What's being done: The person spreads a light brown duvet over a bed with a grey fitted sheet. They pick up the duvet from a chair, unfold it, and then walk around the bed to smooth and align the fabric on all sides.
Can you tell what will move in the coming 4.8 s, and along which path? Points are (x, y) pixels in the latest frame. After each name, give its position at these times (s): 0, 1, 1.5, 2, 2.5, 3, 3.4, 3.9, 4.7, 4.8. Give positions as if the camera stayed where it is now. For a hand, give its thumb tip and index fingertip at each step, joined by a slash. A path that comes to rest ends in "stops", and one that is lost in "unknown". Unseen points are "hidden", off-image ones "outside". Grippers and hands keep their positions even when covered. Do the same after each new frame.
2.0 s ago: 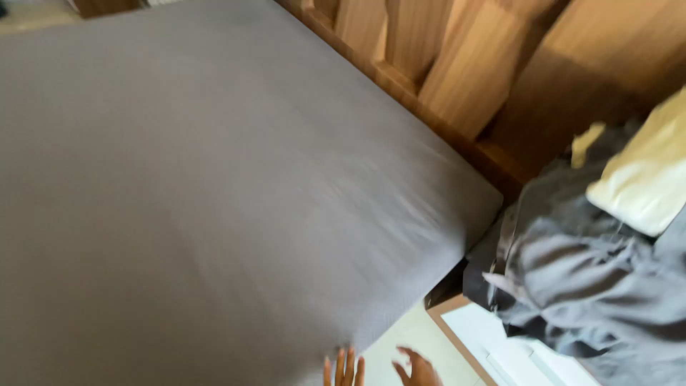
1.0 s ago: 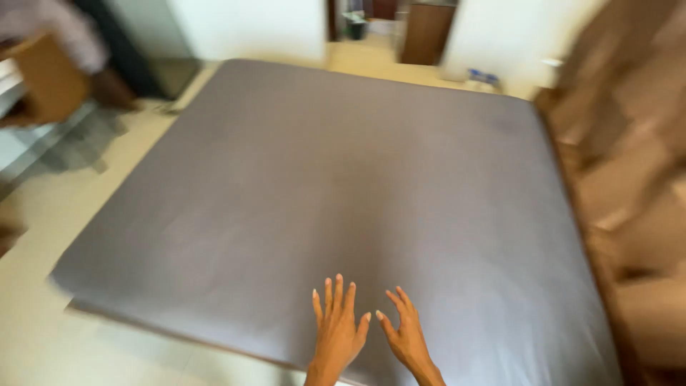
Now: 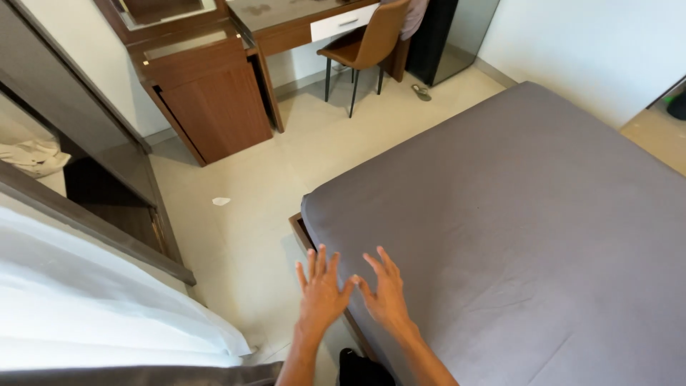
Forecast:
light brown duvet: (414, 15) (414, 15) (414, 15) (414, 15) (414, 15) (414, 15) (414, 15) (375, 28) (430, 25) (433, 25)
left hand: (357, 281)/(335, 256) (269, 116)/(266, 103) (283, 71)/(283, 61) (334, 43)/(335, 37) (387, 16)/(391, 14) outside outside outside outside outside
right hand: (356, 285)/(367, 260) (268, 125)/(282, 115) (280, 77)/(291, 70) (329, 44)/(339, 37) (384, 17)/(392, 13) (409, 1)/outside outside outside outside outside

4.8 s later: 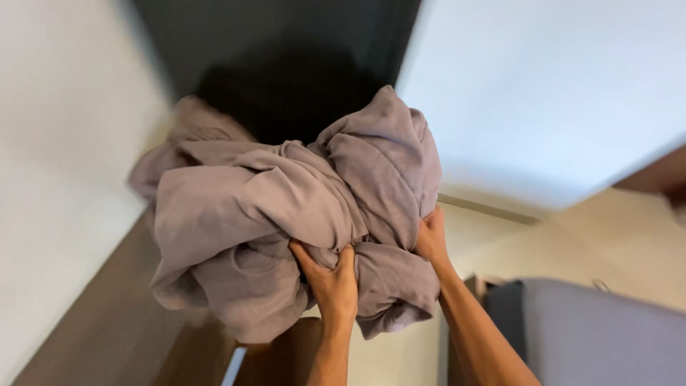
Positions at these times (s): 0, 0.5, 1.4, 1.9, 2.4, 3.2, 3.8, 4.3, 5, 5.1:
light brown duvet: (300, 212) (409, 269) outside outside outside outside outside outside outside outside
left hand: (346, 244)/(295, 229) (466, 334)/(417, 286) outside outside outside outside outside outside outside outside
right hand: (403, 206)/(399, 200) (531, 326)/(522, 320) outside outside outside outside outside outside outside outside

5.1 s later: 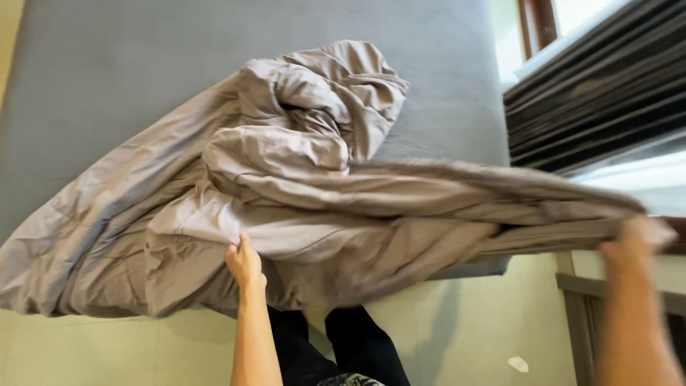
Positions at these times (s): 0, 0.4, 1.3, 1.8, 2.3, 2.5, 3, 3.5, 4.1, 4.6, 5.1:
light brown duvet: (263, 193) (281, 194) (261, 190) (261, 190) (261, 190) (261, 190) (261, 190) (261, 190) (264, 187) (200, 176) (174, 168)
left hand: (247, 233)/(251, 241) (360, 258)/(350, 262) (180, 357)/(178, 349) outside outside outside outside outside outside outside outside
right hand: (579, 216)/(575, 214) (504, 267)/(528, 256) (167, 330)/(168, 306) (21, 361)/(29, 336) outside outside outside outside/(13, 265) outside/(9, 262) outside outside

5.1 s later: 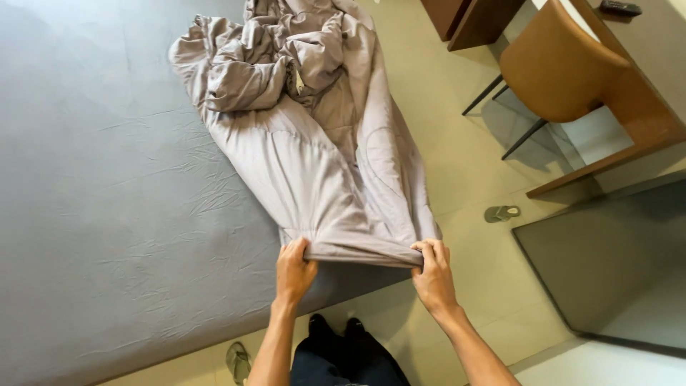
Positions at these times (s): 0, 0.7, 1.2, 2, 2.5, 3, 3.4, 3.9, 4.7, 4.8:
light brown duvet: (316, 123) (322, 159) (297, 158) (289, 147) (246, 173) (241, 181) (208, 203) (159, 224) (202, 206) (191, 209)
left hand: (310, 255)/(309, 244) (298, 311)/(299, 298) (249, 314)/(246, 303) (184, 266)/(182, 256) (126, 375)/(124, 352) (58, 277)/(57, 266) outside outside outside outside
right hand: (415, 265)/(414, 246) (421, 335)/(418, 335) (250, 324)/(250, 291) (269, 326)/(265, 313) (142, 371)/(138, 340) (139, 376)/(137, 366) outside/(66, 348) outside outside outside

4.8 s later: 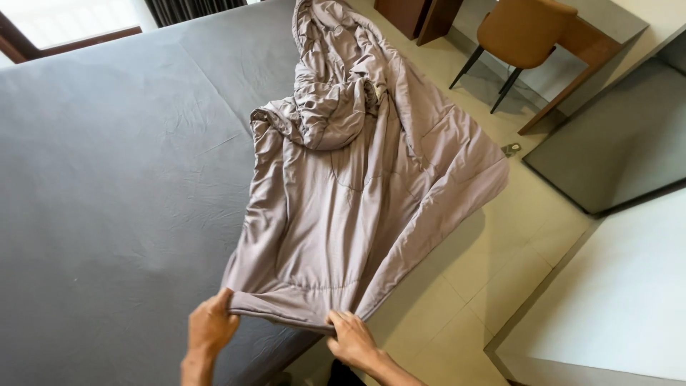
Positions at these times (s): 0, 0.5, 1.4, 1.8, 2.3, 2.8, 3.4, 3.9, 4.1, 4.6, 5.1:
light brown duvet: (359, 172) (336, 194) (328, 216) (323, 225) (329, 136) stops
left hand: (230, 310)/(231, 292) outside (227, 321)/(233, 331) (190, 374)/(191, 381) (300, 342)/(284, 334) (439, 280)/(428, 271) (530, 214)/(518, 210) (558, 137)/(543, 134) (557, 119)/(542, 117) (550, 67)/(536, 66) (504, 2)/(493, 3)
right hand: (329, 340)/(328, 324) (302, 379)/(292, 369) outside outside (364, 381)/(362, 367) (475, 312)/(477, 300) (543, 233)/(550, 221) (570, 154)/(577, 138) (581, 129)/(584, 113) (571, 76)/(566, 63) (520, 15)/(512, 7)

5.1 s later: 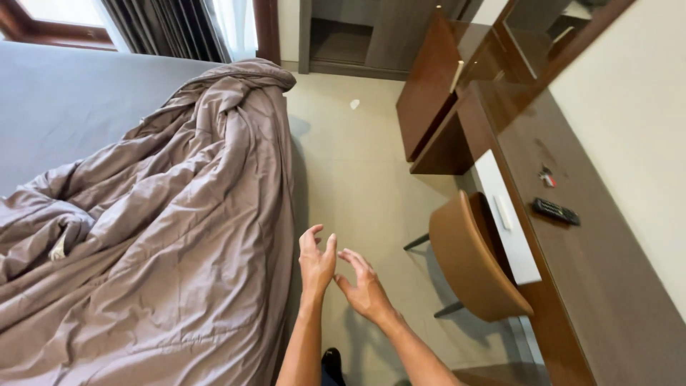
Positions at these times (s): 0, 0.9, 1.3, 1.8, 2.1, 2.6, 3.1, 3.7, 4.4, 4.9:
light brown duvet: (166, 236) (166, 236) (166, 236) (166, 236) (166, 236) (209, 188) (228, 179) (236, 174) (205, 192) (205, 192)
left hand: (331, 240)/(318, 230) (291, 99)/(281, 105) (279, 81)/(276, 88) (271, 83)/(270, 99) (267, 99)/(272, 112) (265, 77)/(262, 82) (268, 101)/(272, 103) (288, 105)/(293, 108) (216, 68)/(219, 74) (164, 73)/(167, 86)
right hand: (336, 281)/(340, 256) (309, 94)/(302, 84) (304, 46)/(298, 39) (291, 44)/(279, 40) (284, 57)/(271, 54) (251, 72)/(230, 61) (241, 47)/(223, 45) (243, 46)/(232, 49) (209, 24)/(196, 26) (154, 10)/(141, 13)

